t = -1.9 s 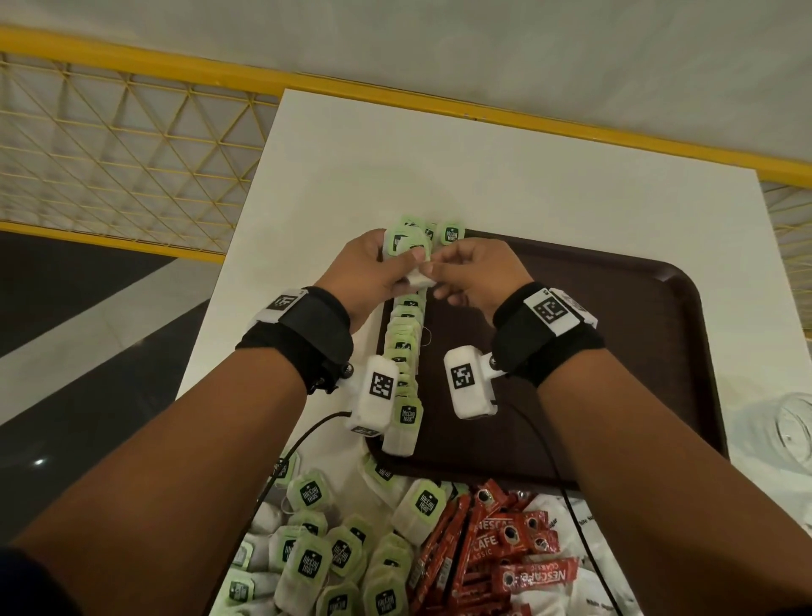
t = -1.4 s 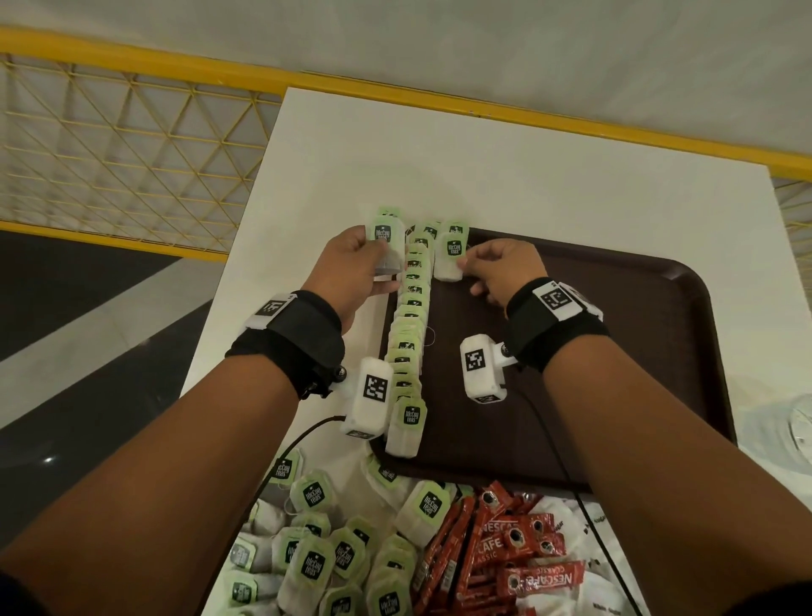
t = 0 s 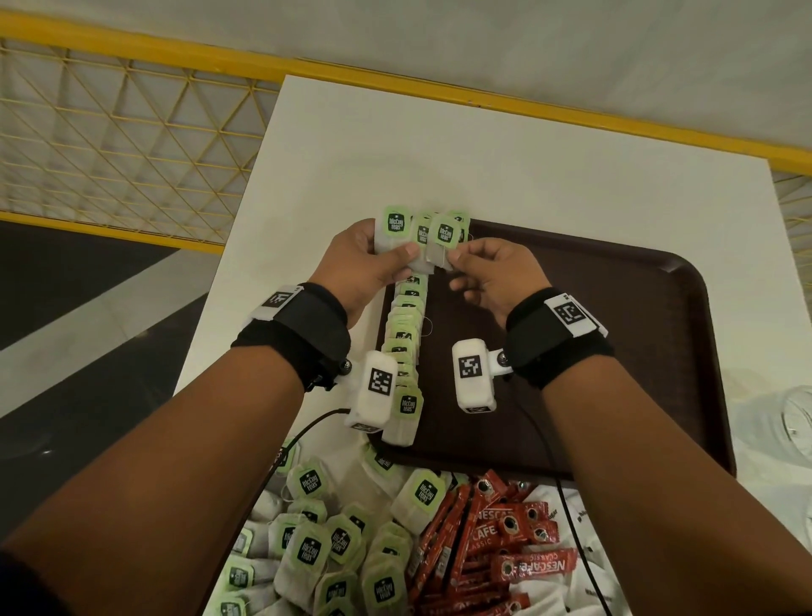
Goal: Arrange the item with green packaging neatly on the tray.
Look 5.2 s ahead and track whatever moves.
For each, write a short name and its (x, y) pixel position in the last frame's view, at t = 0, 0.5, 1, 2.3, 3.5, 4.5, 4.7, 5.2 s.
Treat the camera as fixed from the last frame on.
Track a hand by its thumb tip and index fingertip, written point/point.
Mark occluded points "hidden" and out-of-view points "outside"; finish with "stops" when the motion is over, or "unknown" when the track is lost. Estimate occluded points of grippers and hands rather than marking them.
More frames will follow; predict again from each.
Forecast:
green-tagged tea bag: (421, 243) (421, 249) (454, 252) hidden hidden hidden hidden hidden
green-tagged tea bag: (393, 230) (390, 235) (400, 241) (444, 269) (443, 277) stops
green-tagged tea bag: hidden hidden hidden hidden hidden (327, 555) (335, 536) (369, 454)
green-tagged tea bag: hidden hidden hidden hidden (273, 469) (250, 484) (282, 477) (334, 399)
left hand: (413, 246)/(414, 234) (405, 250)/(410, 240) (385, 247)/(405, 246) (382, 264)/(389, 268) (256, 493)/(234, 450) (247, 488)/(254, 485) (290, 486)/(276, 463) (378, 411)/(388, 408)
right hand: (450, 254)/(452, 255) (459, 253)/(467, 261) (453, 259)/(456, 264) (447, 274)/(457, 280) (298, 561)/(350, 522) (326, 553)/(347, 534) (342, 532)/(349, 515) (381, 444)/(380, 414)

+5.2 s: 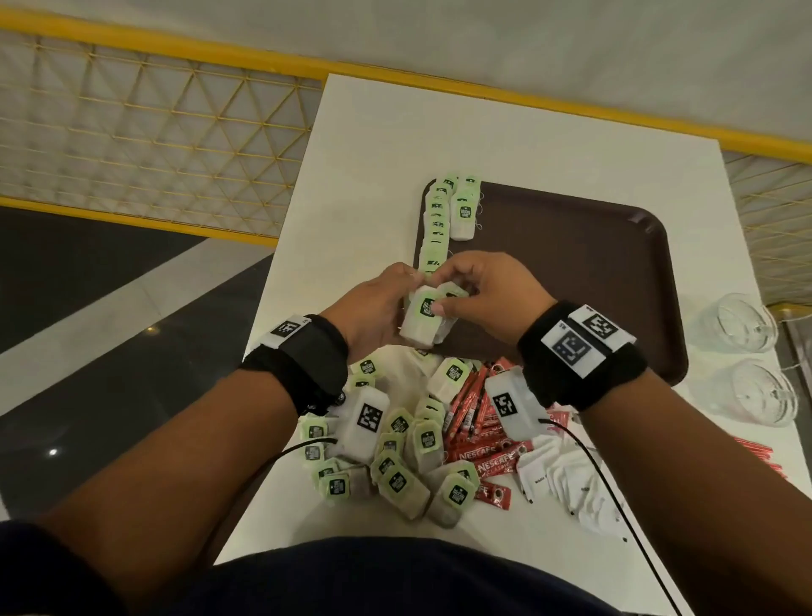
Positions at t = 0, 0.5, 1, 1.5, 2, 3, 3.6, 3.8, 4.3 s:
green-tagged tea bag: hidden (461, 254) (467, 235) (463, 229) hidden hidden hidden hidden hidden
green-tagged tea bag: (422, 316) (438, 263) (411, 235) (418, 237) (442, 235) hidden hidden hidden hidden
green-tagged tea bag: hidden hidden hidden hidden (420, 233) (435, 241) (448, 246) (464, 249) (463, 250)
green-tagged tea bag: (391, 293) (422, 247) (398, 220) (398, 224) (407, 223) (416, 230) (424, 234) (415, 238) (427, 245)
left hand: (430, 283)/(434, 289) (445, 260)/(438, 246) (414, 230)/(409, 223) (419, 238)/(409, 225) (423, 236)/(421, 228) (431, 240)/(429, 233) (434, 242)/(431, 237) (410, 238)/(419, 237) (420, 243)/(420, 242)
right hand: (432, 307)/(430, 288) (459, 263)/(465, 265) (472, 236)/(479, 234) (468, 217)/(483, 224) (450, 240)/(455, 239) (443, 245)/(447, 252) (452, 248)/(458, 250) (469, 249)/(473, 252) (464, 234)/(477, 243)

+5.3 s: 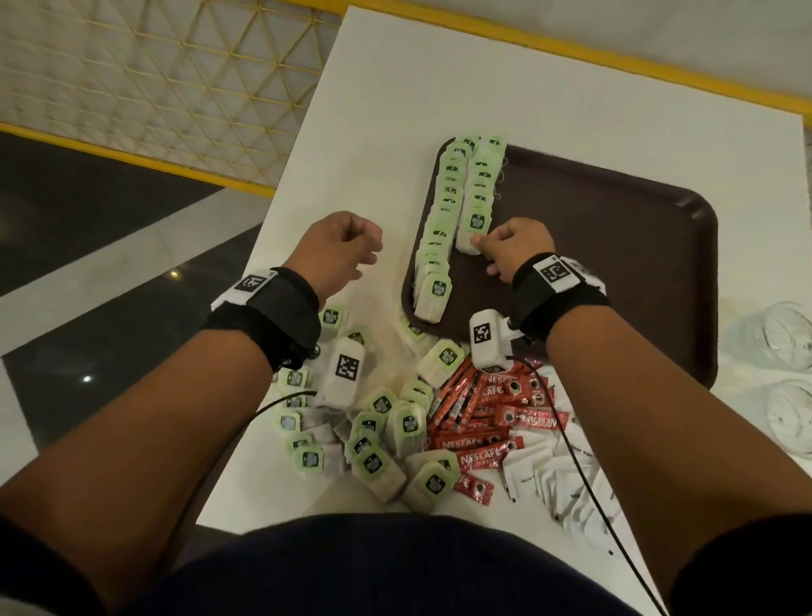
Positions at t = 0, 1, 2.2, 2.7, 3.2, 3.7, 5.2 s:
green-tagged tea bag: hidden hidden (419, 305) (443, 259) (469, 244) (470, 241) hidden
green-tagged tea bag: hidden hidden hidden hidden (429, 245) (417, 242) (467, 250)
left hand: (373, 234)/(380, 235) (350, 381)/(356, 343) (414, 245)/(407, 257) (447, 254)/(454, 231) (442, 235)/(438, 220) (424, 230)/(425, 218) (416, 245)/(423, 234)
right hand: (470, 233)/(488, 243) (409, 415)/(416, 379) (426, 289)/(433, 276) (458, 241)/(469, 235) (474, 253)/(479, 253) (473, 244)/(479, 249) (475, 238)/(491, 250)

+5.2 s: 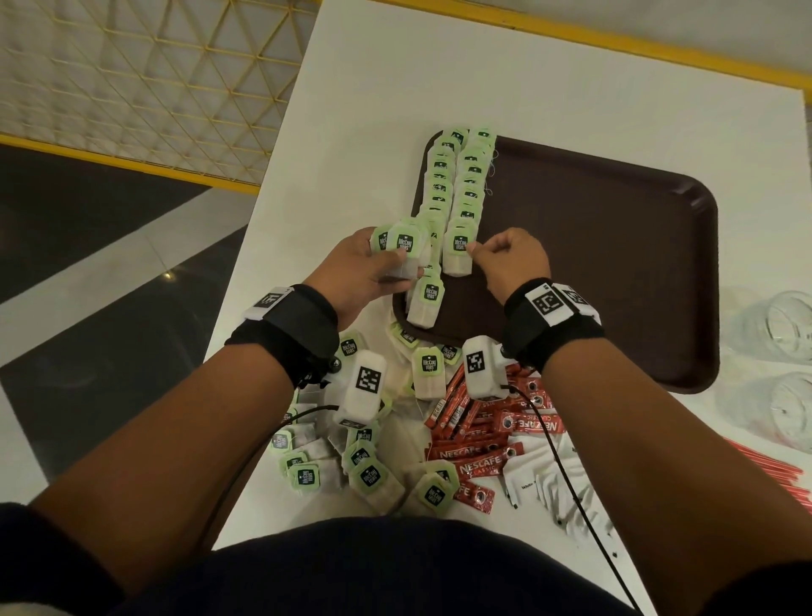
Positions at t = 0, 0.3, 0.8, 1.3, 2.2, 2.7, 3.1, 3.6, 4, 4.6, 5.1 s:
green-tagged tea bag: (405, 251) (420, 253) (459, 265) (457, 263) hidden hidden hidden hidden hidden hidden hidden
green-tagged tea bag: hidden hidden (404, 251) (413, 258) (457, 277) (456, 266) (456, 266) hidden hidden hidden hidden
green-tagged tea bag: hidden hidden hidden hidden (399, 258) (396, 262) (415, 258) (460, 270) (456, 278) hidden hidden
green-tagged tea bag: (381, 241) (397, 243) (381, 242) (383, 247) (372, 255) (369, 259) (386, 260) (397, 263) (399, 263) (443, 281) (456, 289)
left hand: (404, 251)/(412, 237) (420, 254)/(432, 241) (403, 251)/(412, 239) (411, 259)/(410, 245) (396, 260)/(399, 253) (393, 269)/(396, 261) (408, 266)/(418, 261) (399, 262)/(410, 257) (399, 264)/(411, 261) (437, 281)/(430, 261) (372, 276)/(375, 270)
right hand: (466, 238)/(483, 250) (444, 242)/(451, 247) (463, 269)/(472, 270) (455, 242)/(467, 262) (467, 278)/(468, 282) (464, 267)/(466, 274) (465, 243)/(469, 267) (464, 271)/(467, 274) (461, 276)/(470, 276) (448, 274)/(453, 279) (458, 281)/(476, 286)

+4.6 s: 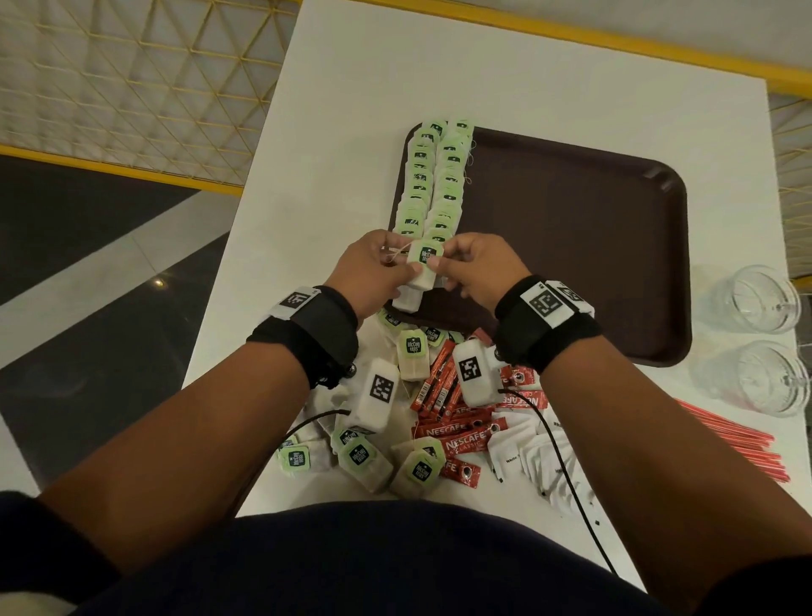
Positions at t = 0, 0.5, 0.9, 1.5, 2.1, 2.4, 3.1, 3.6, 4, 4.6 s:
green-tagged tea bag: (424, 264) (438, 273) (435, 279) (435, 279) (435, 279) hidden hidden hidden hidden hidden
green-tagged tea bag: (414, 354) (414, 354) (414, 354) (403, 363) (417, 326) (443, 289) hidden hidden hidden hidden
green-tagged tea bag: hidden (338, 340) (338, 340) (335, 339) (343, 323) (372, 290) (422, 298) (438, 297) stops
green-tagged tea bag: hidden hidden hidden hidden (332, 310) (351, 278) (400, 284) (408, 282) (402, 271) (409, 286)
left hand: (418, 264)/(411, 246) (356, 262)/(359, 257) (335, 318)/(322, 296) (339, 342)/(318, 306) (341, 318)/(341, 298) (364, 283)/(373, 269) (411, 295)/(415, 266) (400, 273)/(401, 266) (395, 264)/(390, 267) (404, 282)/(398, 275)
right hand: (429, 258)/(434, 263) (440, 266)/(457, 270) (415, 339)/(437, 338) (408, 354)/(414, 349) (428, 328)/(430, 323) (455, 292)/(457, 288) (430, 288)/(436, 291) (449, 297)/(452, 297) (449, 294)/(459, 296) (438, 307)/(448, 307)

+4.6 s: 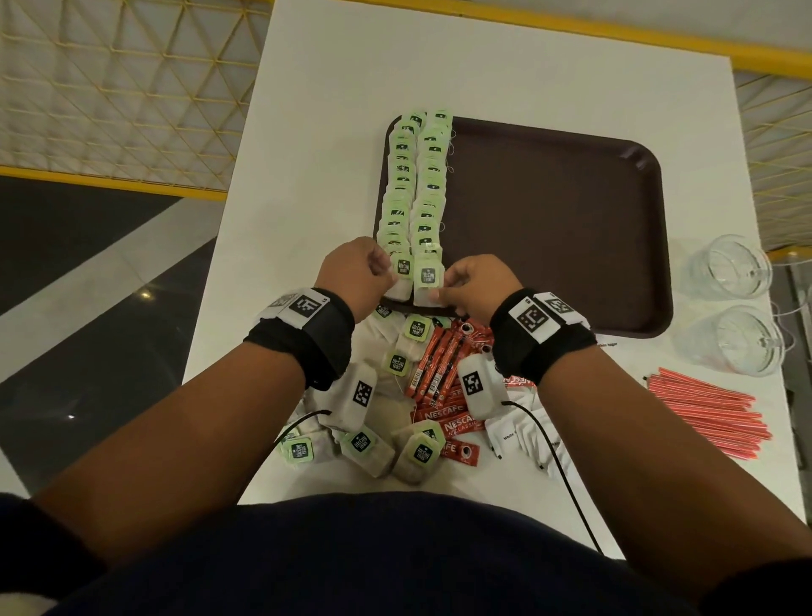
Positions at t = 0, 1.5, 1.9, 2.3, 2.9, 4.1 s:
green-tagged tea bag: (384, 319) (384, 319) (378, 317) (363, 330) (350, 311) (362, 265)
green-tagged tea bag: (414, 335) (414, 335) (404, 344) (400, 347) (393, 336) (384, 301)
left hand: (395, 272)/(388, 265) (375, 289)/(340, 307) (390, 322)/(362, 311) (370, 339)/(358, 326) (349, 312)/(344, 311) (377, 293)/(365, 269)
right hand: (429, 294)/(439, 293) (433, 322)/(445, 328) (419, 344)/(425, 332) (400, 351)/(419, 328) (394, 340)/(397, 333) (402, 303)/(403, 293)

